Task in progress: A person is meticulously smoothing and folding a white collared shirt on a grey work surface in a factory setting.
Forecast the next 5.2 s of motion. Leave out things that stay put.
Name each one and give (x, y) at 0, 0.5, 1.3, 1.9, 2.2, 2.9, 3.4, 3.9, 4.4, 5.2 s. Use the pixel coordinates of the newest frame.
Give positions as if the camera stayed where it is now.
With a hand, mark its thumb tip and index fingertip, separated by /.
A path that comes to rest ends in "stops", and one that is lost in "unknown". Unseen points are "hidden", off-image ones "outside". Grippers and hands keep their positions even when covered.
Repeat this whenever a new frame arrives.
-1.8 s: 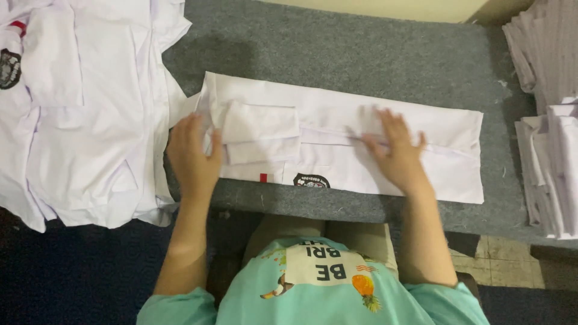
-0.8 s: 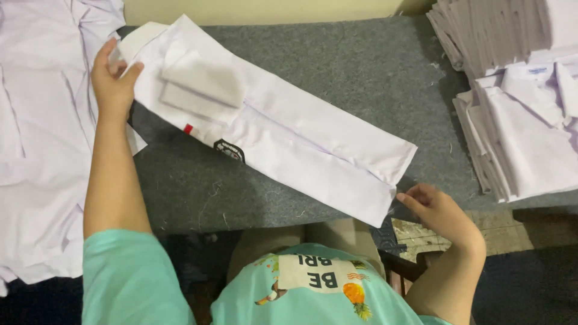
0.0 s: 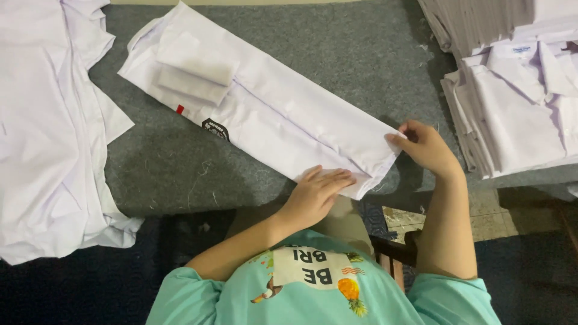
white collared shirt: (264, 107) (242, 156) (244, 142) (263, 117) (262, 120) (262, 108) (273, 133) (271, 115) (268, 115) (268, 125)
left hand: (334, 194)/(353, 179) (221, 278)/(240, 265) (163, 39)/(153, 51) (219, 1)/(215, 3) (203, 33)/(188, 25) (220, 209)/(220, 211) (254, 240)/(255, 229) (224, 230)/(229, 222) (247, 209)/(261, 205) (249, 224)/(270, 213)
right hand: (391, 138)/(399, 141) (328, 253)/(340, 255) (243, 42)/(252, 50) (293, 11)/outside (295, 28)/(317, 14) (307, 211)/(307, 202) (329, 214)/(341, 194) (344, 218)/(338, 210) (324, 191)/(299, 193) (311, 206)/(293, 200)

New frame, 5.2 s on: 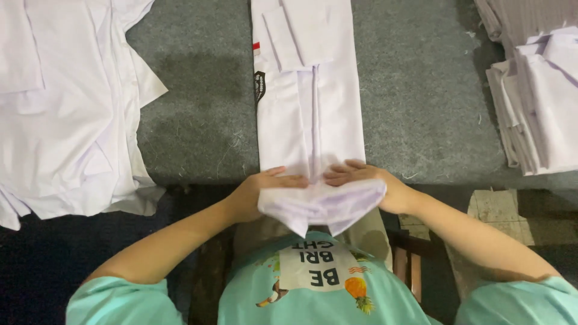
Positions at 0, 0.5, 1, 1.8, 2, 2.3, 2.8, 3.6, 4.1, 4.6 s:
white collared shirt: (309, 104) (310, 82) (309, 85) (309, 82) (310, 79) (309, 84) (309, 84) (308, 81) stops
left hand: (284, 202)/(304, 194) (288, 155)/(292, 136) (280, 134)/(294, 143) (284, 143)/(257, 110) (271, 157)/(240, 116) (265, 165)/(257, 130) (274, 161)/(260, 124) (279, 121)/(276, 103) (274, 113)/(268, 110) (292, 113)/(285, 102)
right hand: (350, 189)/(329, 182) (344, 148)/(340, 130) (354, 131)/(337, 133) (345, 133)/(345, 113) (363, 157)/(369, 124) (360, 171)/(367, 138) (361, 162)/(373, 133) (305, 158)/(312, 125) (291, 166)/(296, 134) (333, 132)/(349, 110)

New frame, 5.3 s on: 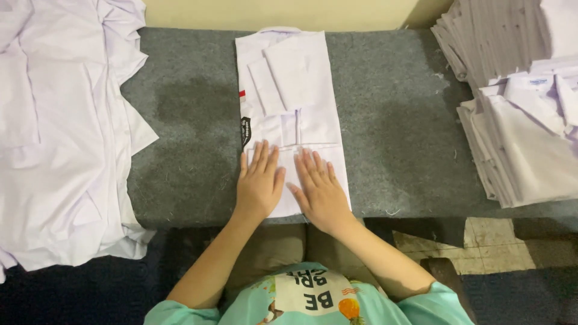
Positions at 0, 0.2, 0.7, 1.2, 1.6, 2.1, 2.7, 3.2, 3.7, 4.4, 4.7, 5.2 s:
white collared shirt: (290, 123) (290, 123) (290, 123) (290, 123) (290, 123) (290, 123) (290, 123) (290, 123) (291, 123) (292, 144) (294, 145) (296, 135)
left hand: (284, 170)/(277, 148) (282, 172)/(275, 148) (314, 184)/(314, 154) (313, 151)/(303, 132) (308, 77)/(300, 64) (304, 65)/(300, 44) (291, 86)/(282, 56) (268, 228)/(278, 194) (267, 226)/(275, 200) (254, 225)/(270, 203) (249, 211)/(264, 197) (246, 184)/(251, 180)
right hand: (290, 188)/(297, 158) (287, 195)/(297, 162) (314, 175)/(315, 148) (341, 103)/(351, 89) (309, 101)/(309, 80) (303, 54)/(305, 41) (318, 95)/(317, 66) (333, 222)/(317, 188) (333, 220)/(319, 197) (334, 220)/(325, 188) (340, 202)/(328, 186) (356, 176)/(349, 176)

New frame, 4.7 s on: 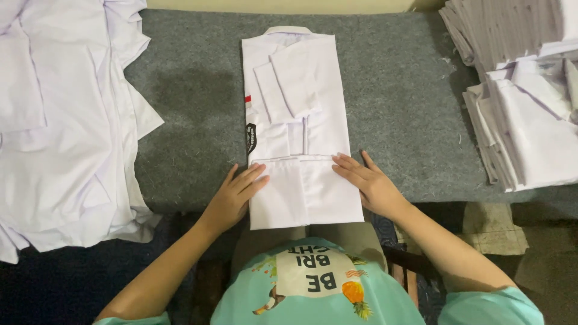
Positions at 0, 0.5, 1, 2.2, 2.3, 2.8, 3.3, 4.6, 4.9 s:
white collared shirt: (299, 128) (301, 118) (299, 89) (298, 88) (298, 87) (296, 89) (298, 87) (223, 87) (302, 115)
left hand: (255, 194)/(270, 180) (253, 166)/(257, 163) (258, 60)/(255, 75) (309, 37)/(303, 36) (319, 45)/(304, 45) (314, 49)/(307, 40) (256, 125)/(249, 123) (260, 42)/(235, 64) (368, 126)/(345, 127)
right hand: (345, 185)/(333, 169) (361, 160)/(354, 160) (338, 68)/(338, 75) (347, 110)/(347, 122) (349, 112)/(346, 117) (347, 126)/(349, 124) (349, 120)/(349, 123) (333, 130)/(331, 117) (372, 130)/(368, 128)

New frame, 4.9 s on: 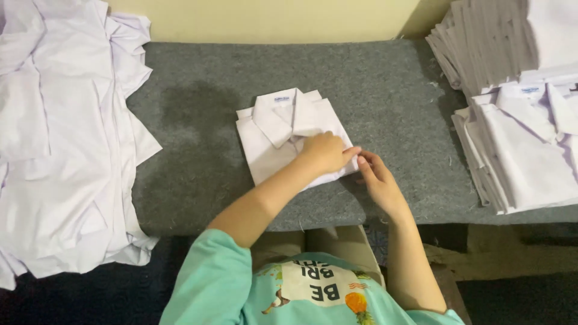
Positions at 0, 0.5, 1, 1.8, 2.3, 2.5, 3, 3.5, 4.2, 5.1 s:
white collared shirt: (294, 140) (295, 148) (303, 158) (301, 159) (302, 159) (303, 159) (304, 158) stops
left hand: (356, 151)/(335, 152) (263, 185)/(247, 171) (248, 138)/(245, 140) (253, 120)/(248, 125) (252, 114)/(245, 109) (253, 115)/(243, 106) (254, 116)/(242, 109) (254, 115)/(247, 104) (253, 133)/(253, 131) (253, 151)/(257, 147)
right hand: (359, 156)/(357, 153) (346, 175)/(352, 160) (348, 143)/(348, 145) (333, 115)/(337, 118) (333, 104)/(337, 100) (335, 110)/(337, 100) (333, 105)/(339, 98) (332, 107)/(334, 94) (337, 121)/(337, 109) (339, 139)/(338, 125)

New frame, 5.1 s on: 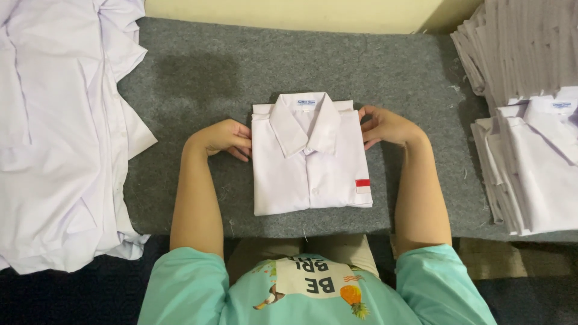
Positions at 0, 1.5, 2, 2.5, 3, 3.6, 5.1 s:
left hand: (259, 148)/(263, 142) (259, 157)/(259, 159) (261, 127)/(261, 122) (263, 112)/(247, 96) (327, 157)/(317, 127) (340, 135)/(334, 108) (258, 102)/(248, 91)
right hand: (353, 142)/(353, 126) (363, 152)/(357, 135) (360, 154)/(356, 131) (365, 113)/(377, 103) (317, 127)/(318, 104) (338, 114)/(343, 97) (351, 98)/(357, 91)

